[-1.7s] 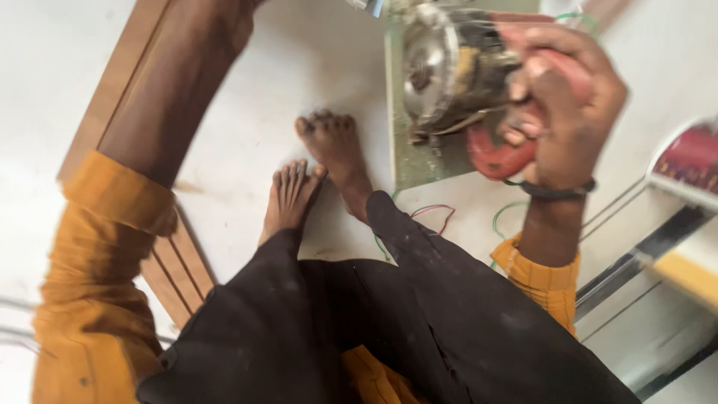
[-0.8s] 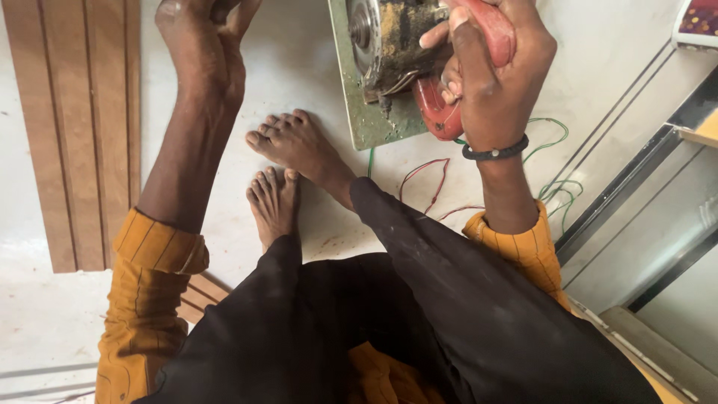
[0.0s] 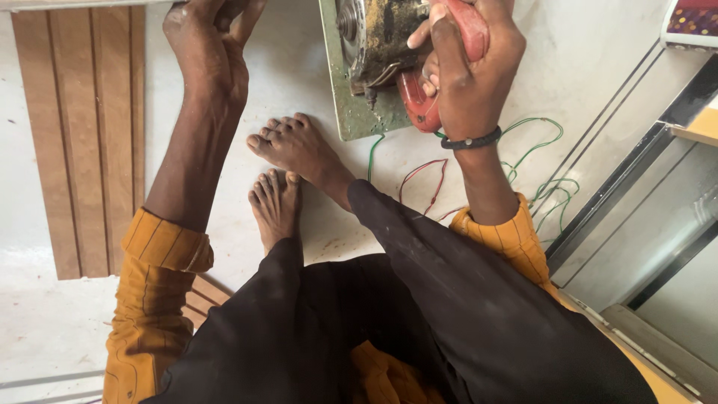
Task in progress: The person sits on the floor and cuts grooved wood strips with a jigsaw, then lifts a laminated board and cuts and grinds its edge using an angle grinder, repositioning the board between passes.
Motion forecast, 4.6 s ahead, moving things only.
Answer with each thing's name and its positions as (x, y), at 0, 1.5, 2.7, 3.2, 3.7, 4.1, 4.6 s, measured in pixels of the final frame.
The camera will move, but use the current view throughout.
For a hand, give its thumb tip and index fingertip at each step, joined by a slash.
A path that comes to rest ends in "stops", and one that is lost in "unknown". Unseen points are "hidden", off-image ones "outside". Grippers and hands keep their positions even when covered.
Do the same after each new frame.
power saw with red handle and green base plate: (402, 45) (412, 40) (414, 28) (422, 56) (501, 148) (507, 154) (462, 85)
laminated board with grey printed film: (90, 3) hidden hidden hidden (176, 27) (169, 48) (342, 2)
right hand: (441, 18)/(438, 6) outside/(439, 7) (270, 139)/(268, 134) (283, 143)/(280, 140) (284, 147)/(279, 141) (284, 150)/(283, 144) (292, 155)/(286, 150)

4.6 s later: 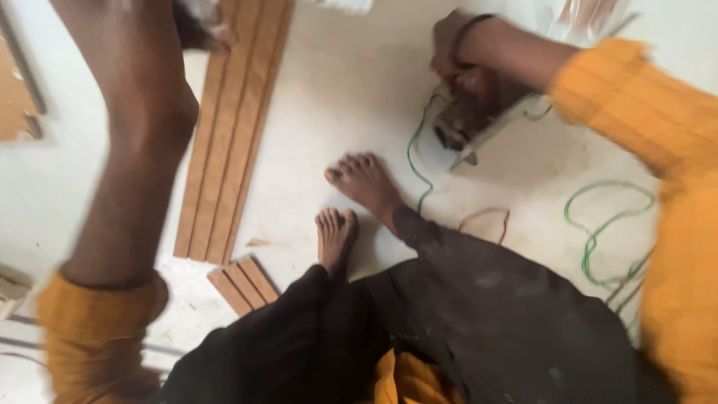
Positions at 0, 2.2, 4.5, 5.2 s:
power saw with red handle and green base plate: (494, 107) (611, 84) stops
laminated board with grey printed film: (331, 4) outside outside hidden

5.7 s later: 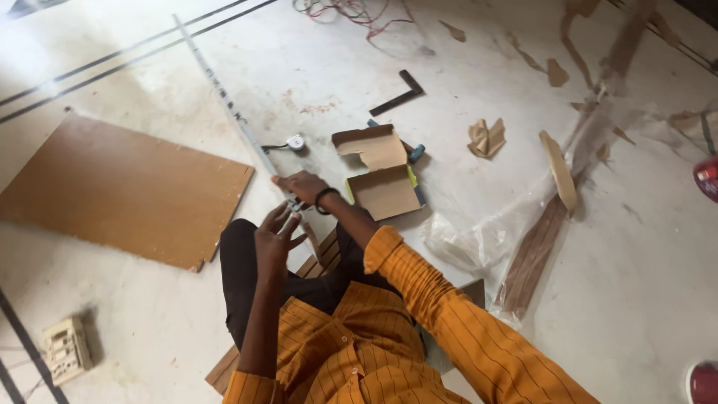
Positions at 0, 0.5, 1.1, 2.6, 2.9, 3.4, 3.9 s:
laminated board with grey printed film: (247, 140) (253, 134) (241, 120) (246, 129) (246, 129) (250, 128) (260, 151)
left hand: (298, 215)/(288, 202) (311, 207)/(299, 197) (318, 224)/(290, 199) (328, 220)/(290, 190) (327, 218)/(290, 188) (330, 222)/(291, 191) (332, 223)/(293, 191)
right hand: (263, 175)/(278, 189) (278, 169)/(292, 188) (272, 189)/(285, 183) (297, 175)/(299, 172) (294, 175)/(296, 171) (298, 183)/(298, 173) (303, 183)/(301, 177)

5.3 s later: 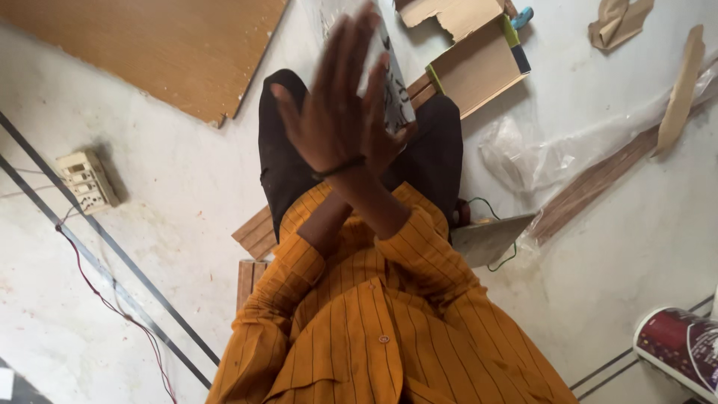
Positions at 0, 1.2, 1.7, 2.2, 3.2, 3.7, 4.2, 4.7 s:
laminated board with grey printed film: (387, 67) outside outside outside outside outside outside outside
left hand: (417, 118)/(380, 64) outside outside outside outside outside outside outside
right hand: (284, 90)/(345, 42) (402, 103)/(407, 97) (436, 116)/(439, 101) outside outside (486, 88)/(489, 73) (479, 118)/(476, 107) (511, 82)/(504, 73)

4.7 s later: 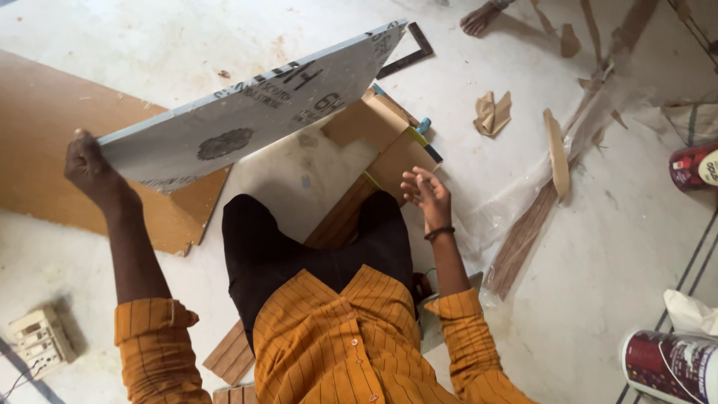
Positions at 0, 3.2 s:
left hand: (76, 128)/(94, 158) (74, 146)/(83, 146)
right hand: (421, 176)/(415, 170) (476, 154)/(454, 164)

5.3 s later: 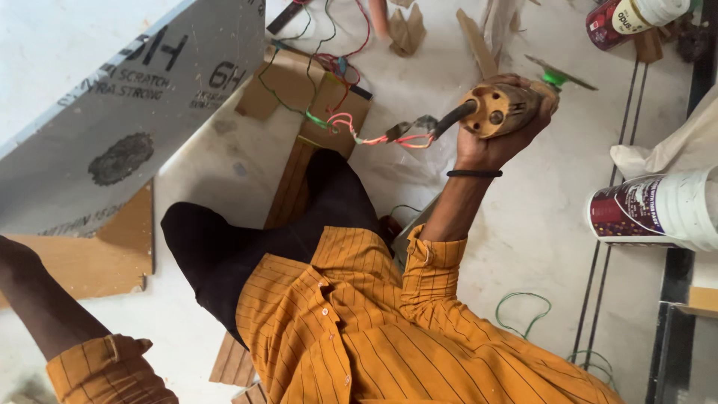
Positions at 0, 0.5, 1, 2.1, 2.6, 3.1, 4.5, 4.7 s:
laminated board with grey printed film: hidden hidden (129, 122) (135, 123) (132, 106) (134, 97) hidden (150, 91)
worn orange angle grinder: (510, 105) (499, 105) (540, 97) (534, 125) (484, 118) (458, 102) (405, 113) (384, 113)
right hand: (551, 103)/(532, 84) (534, 104)/(516, 91) (559, 113)/(549, 80) (564, 130)/(566, 103) (520, 128)/(526, 93) (506, 110)/(504, 75) (371, 129)/(394, 87) (357, 126)/(379, 84)

